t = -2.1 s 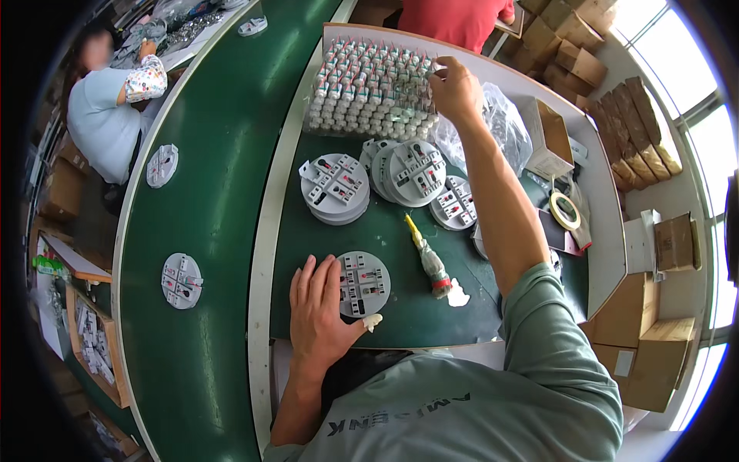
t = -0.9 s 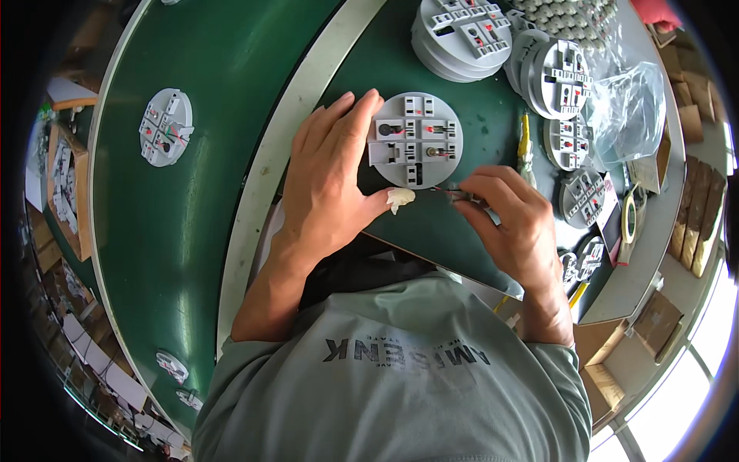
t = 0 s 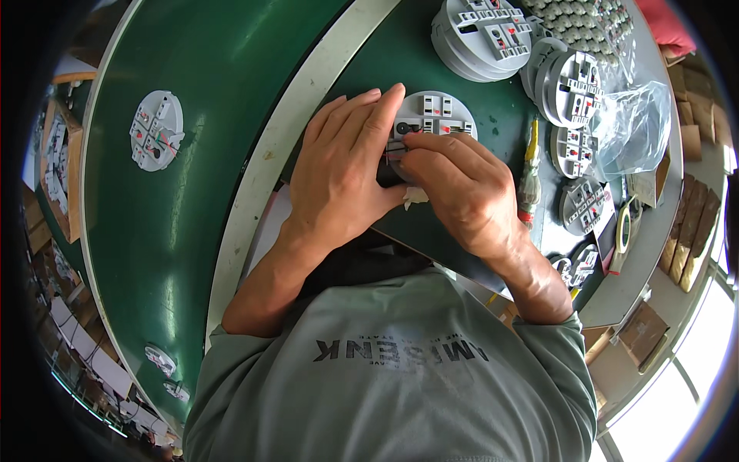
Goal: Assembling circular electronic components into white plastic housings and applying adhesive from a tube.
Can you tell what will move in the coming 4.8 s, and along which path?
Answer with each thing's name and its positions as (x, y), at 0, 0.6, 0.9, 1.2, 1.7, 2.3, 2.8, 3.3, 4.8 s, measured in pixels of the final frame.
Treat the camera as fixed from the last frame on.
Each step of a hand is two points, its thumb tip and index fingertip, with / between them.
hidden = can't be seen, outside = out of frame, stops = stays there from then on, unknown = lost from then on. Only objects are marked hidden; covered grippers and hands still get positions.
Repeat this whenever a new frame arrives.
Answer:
round white plastic housing: (432, 129) (427, 132) (430, 129) (433, 126) (434, 104) (421, 110) (429, 101) (434, 96) (489, 80)
adhesive tube with yellow end: (530, 176) (530, 176) (530, 176) (560, 198) (445, 135) (521, 126) (545, 131) (569, 100) (569, 100)
small round component with wires: (402, 150) (398, 145) (396, 142) (400, 140) (398, 128) (396, 114) (396, 114) (396, 114) hidden
left hand: (396, 175)/(407, 88) (404, 170)/(406, 114) (402, 157)/(401, 126) (397, 150)/(402, 119) (396, 158)/(401, 66) (391, 154)/(403, 69) (398, 148)/(410, 59) (401, 139)/(420, 52) (482, 93)/(471, 70)
right hand: (417, 173)/(412, 163) (525, 173)/(547, 140) (511, 184)/(551, 153) (532, 196)/(550, 168) (409, 147)/(421, 106) (468, 134)/(494, 104) (499, 139)/(526, 109) (456, 122)/(459, 101) (621, 103)/(620, 98)

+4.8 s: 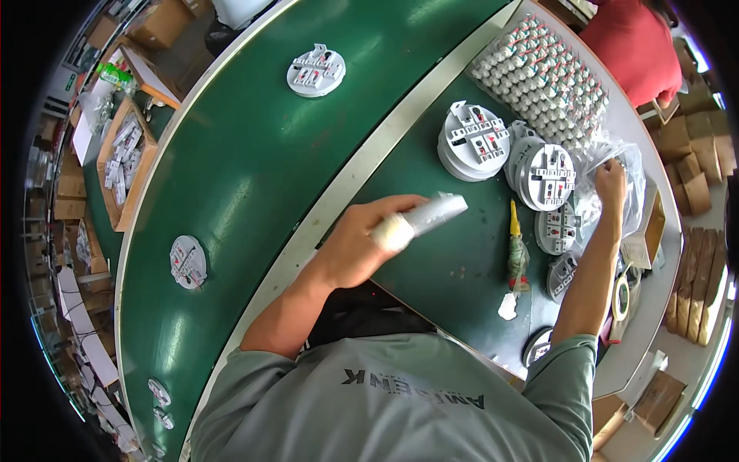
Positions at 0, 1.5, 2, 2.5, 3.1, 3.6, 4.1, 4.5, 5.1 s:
round white plastic housing: (425, 216) (406, 211) (405, 217) (406, 209) (396, 205) (385, 197) (292, 25) (287, 63) (287, 63)
round white plastic housing: (315, 72) (315, 72) (315, 72) (315, 72) (315, 72) (315, 72) (315, 72) (225, 135) (391, 174)
left hand: (407, 239)/(417, 202) (358, 165)/(392, 190) (353, 174)/(386, 196) (369, 160)/(401, 205) (361, 153)/(388, 212) (354, 152)/(376, 205) (311, 45)/(292, 30) (230, 113)/(233, 104) (351, 159)/(343, 154)
right hand: (604, 166)/(603, 159) (479, 204)/(477, 190) (477, 205)/(473, 191) (484, 205)/(478, 192) (484, 205)/(481, 185) (477, 201)/(473, 185) (471, 194)/(461, 184) (455, 197)/(451, 186) (458, 200)/(464, 191)

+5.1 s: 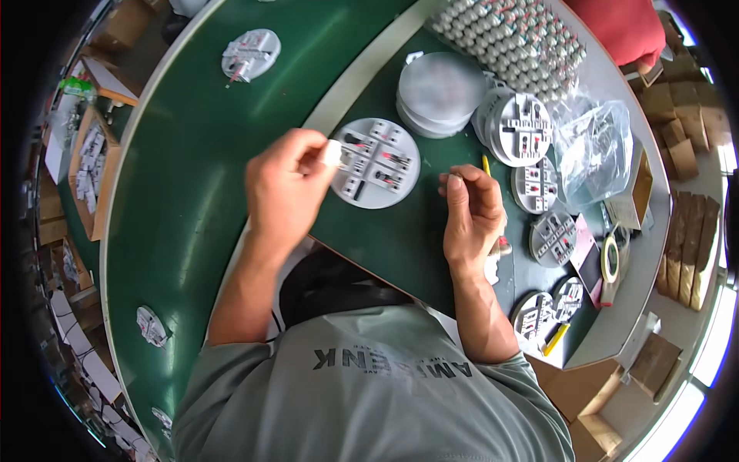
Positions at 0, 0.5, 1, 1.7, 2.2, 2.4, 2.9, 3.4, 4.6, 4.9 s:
round white plastic housing: (374, 163) (413, 184) (424, 190) (434, 187) (435, 193) (443, 191) (444, 190) (447, 178) (453, 168) (458, 165)
small round component with wires: hidden hidden hidden (557, 43) (504, 191) (480, 245) (465, 224) (422, 196) (431, 176) (435, 173)
left hand: (332, 150)/(322, 146) (380, 173)/(377, 163) (383, 201)/(384, 184) (397, 196)/(394, 178) (397, 191)/(397, 176) (403, 189)/(404, 173) (411, 224)/(419, 151) (415, 214)/(418, 148) (418, 203)/(424, 146) (425, 202)/(430, 143)
right hand: (450, 183)/(456, 172) (420, 207)/(424, 201) (523, 155)/(541, 133) (539, 41)/(562, 28) (522, 191)/(526, 149) (479, 256)/(474, 225) (465, 236)/(470, 214) (431, 202)/(433, 195) (442, 181)/(442, 169) (443, 182)/(443, 172)

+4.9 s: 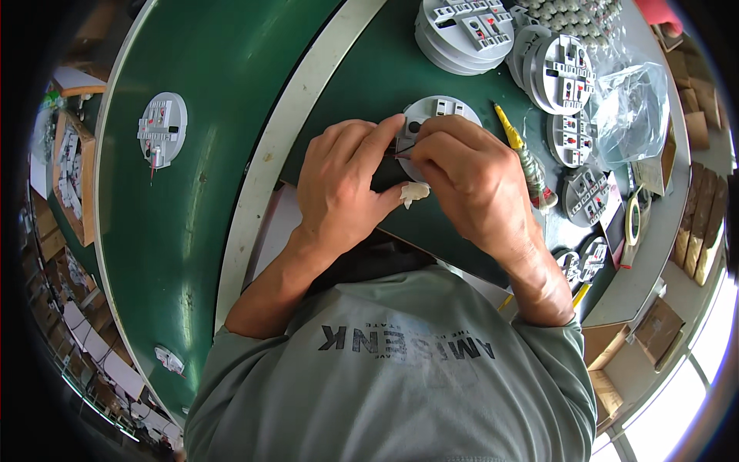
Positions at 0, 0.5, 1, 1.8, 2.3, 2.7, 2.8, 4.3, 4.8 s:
round white plastic housing: (439, 133) (439, 139) (442, 136) (446, 122) (451, 118) (465, 115) (465, 114) (512, 121) (512, 124)
adhesive tube with yellow end: (525, 159) (525, 159) (579, 192) (552, 167) (516, 143) (563, 131) (546, 126) (584, 155) (584, 155)
small round component with wires: (411, 154) (421, 137) stops
left hand: (404, 181)/(400, 116) (401, 177)/(399, 115) (419, 186)/(405, 91) (419, 173)/(417, 87) (422, 163)/(425, 84) (450, 158)/(458, 83) (451, 157)/(458, 84) (511, 156)/(498, 95) (502, 130)/(484, 132)
right hand: (423, 164)/(422, 155) (450, 166)/(452, 148) (532, 181)/(561, 156) (487, 156)/(528, 141) (460, 134)/(490, 114) (497, 127)/(530, 103) (487, 127)/(519, 102) (565, 112)/(516, 72) (544, 136)/(523, 79)

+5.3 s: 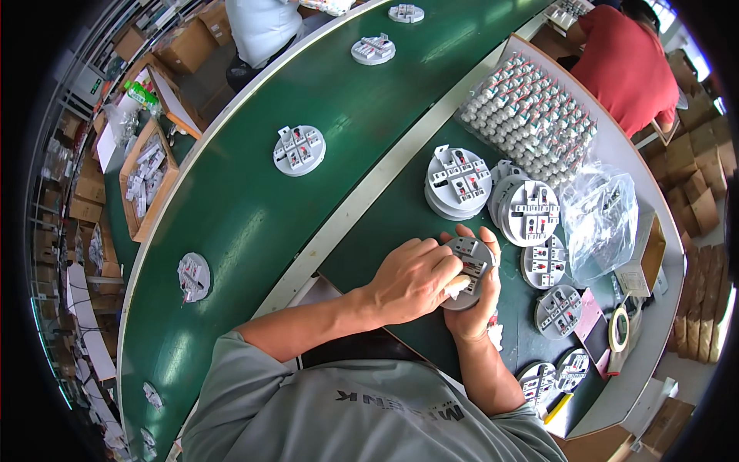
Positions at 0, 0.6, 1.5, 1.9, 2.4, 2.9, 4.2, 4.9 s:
round white plastic housing: (464, 273) (422, 262) (437, 251) (432, 250) (429, 252) (423, 250) (429, 252) (430, 253)
round white plastic housing: (299, 150) (299, 150) (299, 150) (299, 150) (299, 150) (287, 153) (467, 145) (467, 145)
left hand: (457, 279)/(450, 277) (424, 297)/(428, 256) (432, 291)/(430, 230) (429, 291)/(429, 227) (296, 184)/(252, 148) (273, 132)/(276, 129) (422, 281)/(433, 218) (427, 284)/(437, 222)
right hand: (496, 269)/(479, 227) (453, 256)/(458, 233) (450, 263)/(450, 255) (444, 261)/(442, 253) (442, 269)/(442, 261) (442, 270)/(435, 263) stops

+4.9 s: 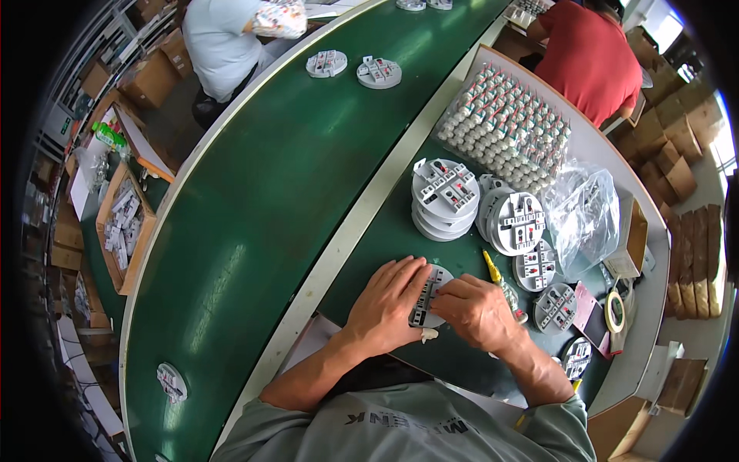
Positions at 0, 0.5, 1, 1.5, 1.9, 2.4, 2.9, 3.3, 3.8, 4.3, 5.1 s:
left hand: (427, 325)/(428, 265) (421, 327)/(429, 268) (413, 323)/(424, 266) (412, 322)/(423, 263) (414, 321)/(425, 263) (420, 325)/(428, 265) (420, 322)/(430, 260) (422, 326)/(431, 263) (423, 326)/(429, 251) (413, 336)/(441, 262) (435, 323)/(440, 263)
right hand: (440, 313)/(438, 307) (432, 310)/(435, 306) (424, 316)/(428, 313) (433, 312)/(437, 309) (426, 315)/(430, 313) (434, 314)/(436, 310) (441, 309)/(441, 299) (442, 311)/(439, 301) (433, 313)/(436, 304) (538, 304)/(540, 290) (509, 292)/(508, 280)

